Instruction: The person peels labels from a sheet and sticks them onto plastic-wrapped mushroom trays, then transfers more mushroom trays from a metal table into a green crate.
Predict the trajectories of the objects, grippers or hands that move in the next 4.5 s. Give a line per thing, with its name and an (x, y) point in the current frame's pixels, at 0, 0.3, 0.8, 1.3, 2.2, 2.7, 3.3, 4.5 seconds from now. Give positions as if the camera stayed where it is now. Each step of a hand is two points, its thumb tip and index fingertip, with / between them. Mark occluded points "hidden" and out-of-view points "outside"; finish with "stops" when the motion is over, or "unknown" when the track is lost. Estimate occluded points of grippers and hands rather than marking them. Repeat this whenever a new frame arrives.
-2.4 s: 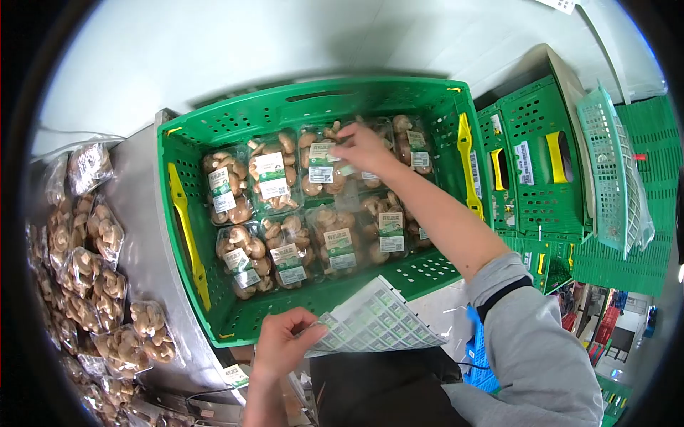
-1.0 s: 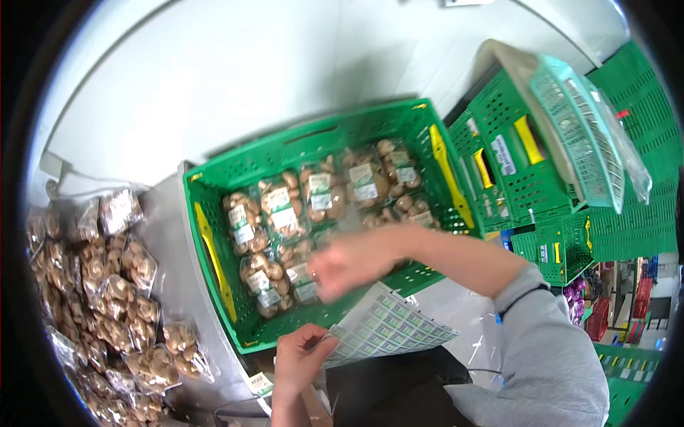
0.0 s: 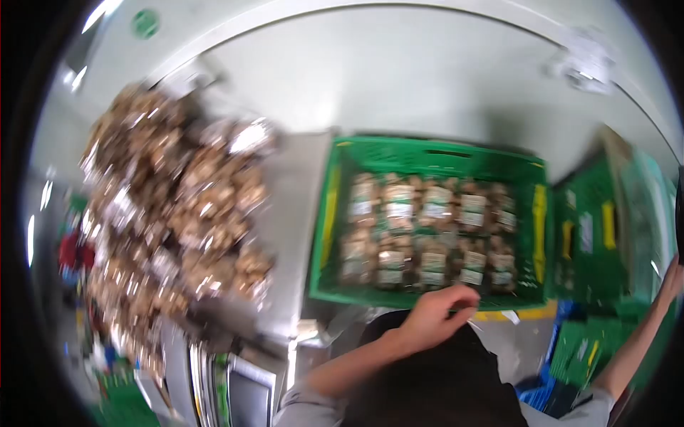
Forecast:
wrapped mushroom tray: hidden hidden hidden hidden hidden (316, 263) (362, 195) (362, 195)
wrapped mushroom tray: hidden hidden hidden hidden (224, 262) (323, 211) (408, 181) (398, 193)
wrapped mushroom tray: hidden hidden hidden hidden hidden hidden (359, 275) (440, 201)
wrapped mushroom tray: hidden hidden hidden hidden hidden (225, 287) (323, 265) (503, 203)
left hand: (473, 312)/(476, 300) (336, 292)/(317, 276) (194, 287)/(204, 286) (195, 282)/(204, 285) (190, 272)/(205, 265) (224, 306)/(231, 296) (308, 288)/(321, 267) (436, 193)/(428, 190)

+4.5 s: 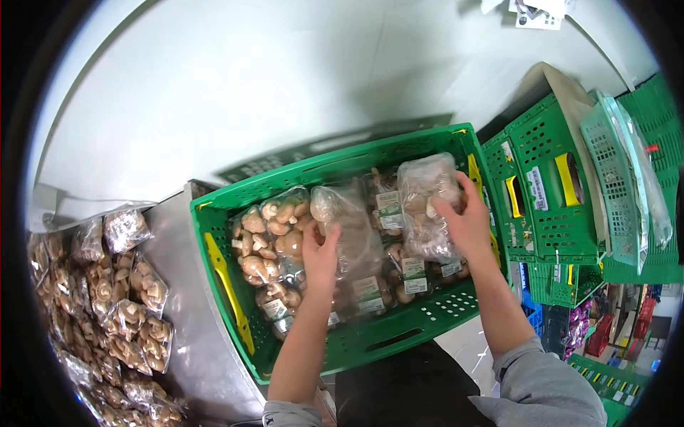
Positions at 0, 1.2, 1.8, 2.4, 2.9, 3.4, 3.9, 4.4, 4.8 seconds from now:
wrapped mushroom tray: (346, 227) (341, 209) (341, 211) stops
wrapped mushroom tray: (430, 206) (398, 195) (389, 200) stops
wrapped mushroom tray: hidden hidden (123, 321) (125, 322) (379, 201) (436, 183) stops
wrapped mushroom tray: hidden hidden (124, 357) (127, 348) (141, 354) (334, 302) (299, 320) (271, 314) (271, 314)
left hand: (336, 226)/(326, 218) (346, 239)/(353, 212) (146, 381)/(148, 384) (140, 367)/(142, 359) (159, 387)/(154, 377) (311, 348)/(299, 329) (295, 362)/(278, 345) (190, 385)/(181, 381) (154, 355)/(167, 349)
right hand: (439, 201)/(450, 178) (406, 201)/(416, 185) (233, 253)/(223, 229) (129, 323)/(131, 321) (439, 223)/(423, 219) (466, 201)/(457, 203) (314, 316)/(314, 294) (245, 316)/(261, 315) (142, 298)/(148, 274)

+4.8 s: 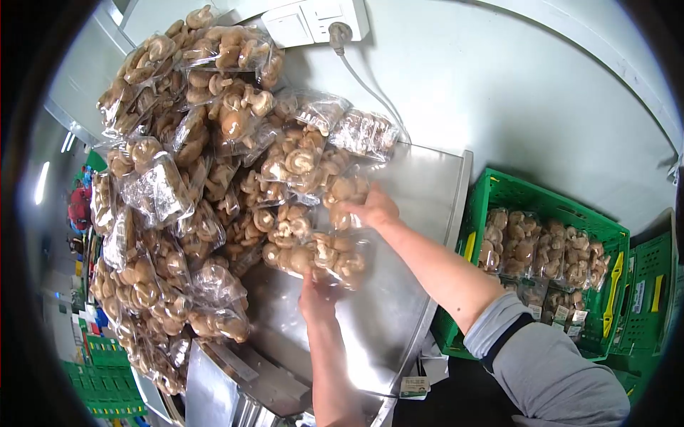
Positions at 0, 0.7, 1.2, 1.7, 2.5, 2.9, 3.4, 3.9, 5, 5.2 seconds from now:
wrapped mushroom tray: (345, 197) (350, 213) (347, 166) (363, 188) (504, 296) (511, 305) stops
wrapped mushroom tray: (318, 259) (300, 251) (296, 162) (307, 179) (507, 344) (591, 295) (562, 317) stops
wrapped mushroom tray: (294, 160) (294, 160) hidden hidden (503, 374) (549, 327) (535, 316) (539, 313) stops
wrapped mushroom tray: hidden hidden hidden hidden hidden hidden hidden (353, 238) (598, 289) (620, 304)
left hand: (305, 265)/(316, 270) (262, 266)/(281, 245) (264, 152)/(279, 148) (272, 178)/(284, 168) (496, 346)/(501, 321) (559, 318)/(555, 314) (546, 311)/(536, 313) (413, 262)/(399, 258) (569, 352)/(566, 326) (570, 345)/(585, 323)
right hand: (347, 205)/(371, 190) (364, 212)/(367, 216) (360, 162)/(342, 168) (364, 185)/(352, 189) (547, 310)/(549, 299) (602, 297)/(597, 286) (571, 322)/(567, 312) (588, 303)/(589, 306) (604, 285)/(601, 273) (608, 306)/(619, 292)

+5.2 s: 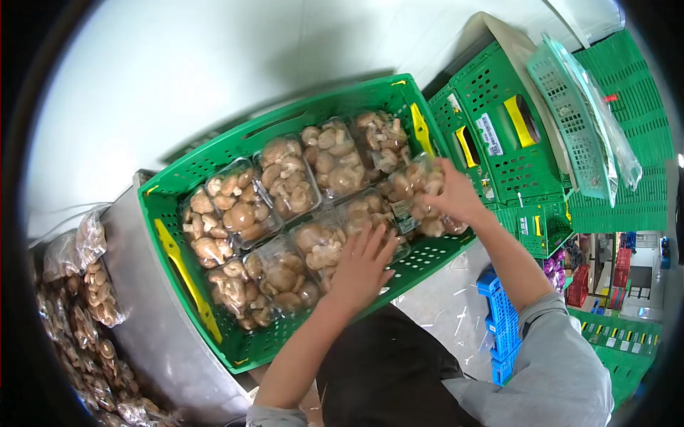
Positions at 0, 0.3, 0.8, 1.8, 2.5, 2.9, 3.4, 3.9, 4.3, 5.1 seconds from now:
wrapped mushroom tray: (425, 197) (412, 205) (407, 215) (411, 208) stops
stack of green and white labels: (260, 397) (260, 397) (260, 397) (277, 380) (278, 377) (308, 357) (306, 364) (333, 353) (325, 344) (341, 334)
green and white label: hidden hidden hidden hidden hidden (279, 301) (281, 286) stops
right hand: (420, 195)/(434, 161) (422, 216)/(420, 177) (413, 193)/(405, 170) (250, 381)/(255, 368) (260, 384)/(256, 369) (276, 306)/(281, 296) (297, 367)/(294, 356) (321, 315)/(320, 309) (329, 343)/(326, 332) (351, 333)/(341, 321)

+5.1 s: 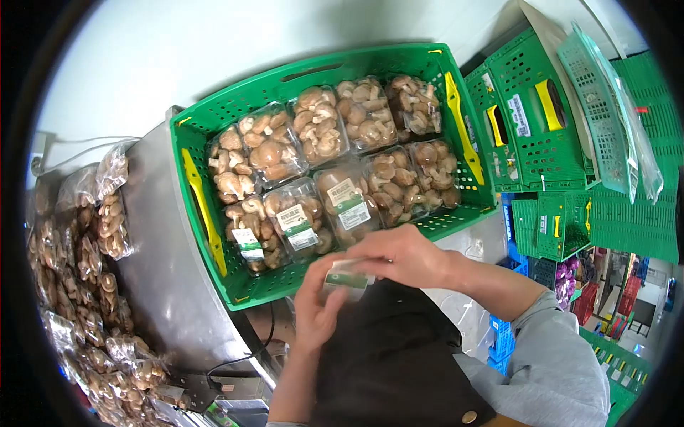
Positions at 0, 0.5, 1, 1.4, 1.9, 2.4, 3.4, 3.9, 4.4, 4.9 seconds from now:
stack of green and white labels: (348, 278) (368, 263) (387, 258) (389, 250) (400, 241) (387, 219) (354, 247) (346, 235) (339, 238) (326, 233)
left hand: (343, 282)/(344, 274) (361, 277)/(360, 274) (383, 260)/(379, 260) (381, 269)/(380, 263) (389, 238)/(386, 231) (384, 234)/(384, 228) (337, 243)/(344, 244) (342, 241)/(344, 240) (337, 251)/(337, 242) (321, 240)/(325, 238)
right hand: (360, 268)/(351, 256) (400, 184)/(394, 165) (397, 246)/(392, 232) (447, 175)/(440, 153) (409, 233)/(401, 222) (429, 108)/(427, 82) (351, 200)/(350, 195) (352, 202)/(354, 190) (354, 138)/(352, 119) (321, 159)/(335, 156)

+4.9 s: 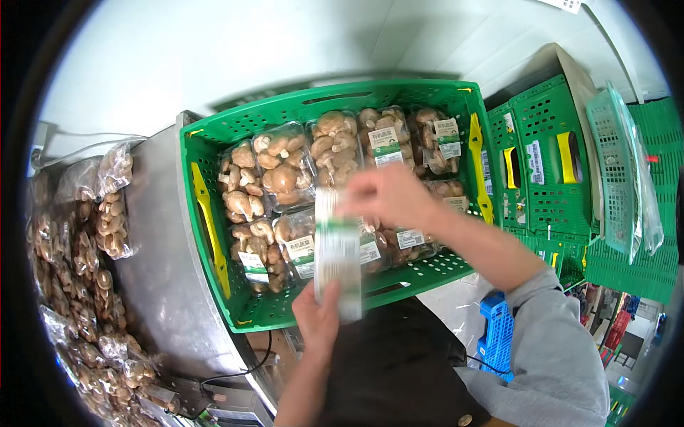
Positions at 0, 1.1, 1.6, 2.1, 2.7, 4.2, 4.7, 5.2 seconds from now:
stack of green and white labels: (339, 275) (288, 305) (277, 295) (270, 292) (251, 308) (253, 368) (258, 375) (252, 357)
green and white label: (337, 224) (332, 152) stops
green and white label: hidden hidden hidden hidden (245, 286) (233, 196) stops
left hand: (334, 283)/(337, 280) (275, 300)/(282, 303) (268, 290)/(274, 298) (265, 310)/(269, 311) (241, 303)/(244, 303) (254, 373)/(253, 368) (250, 377)/(258, 383) (221, 381)/(215, 376)
right hand: (344, 208)/(358, 202) (258, 221)/(265, 220) (268, 269)/(274, 261) (267, 200)/(263, 153) (243, 291)/(243, 278) (244, 375)/(237, 359) (239, 369)/(240, 357) (237, 360)/(247, 340)

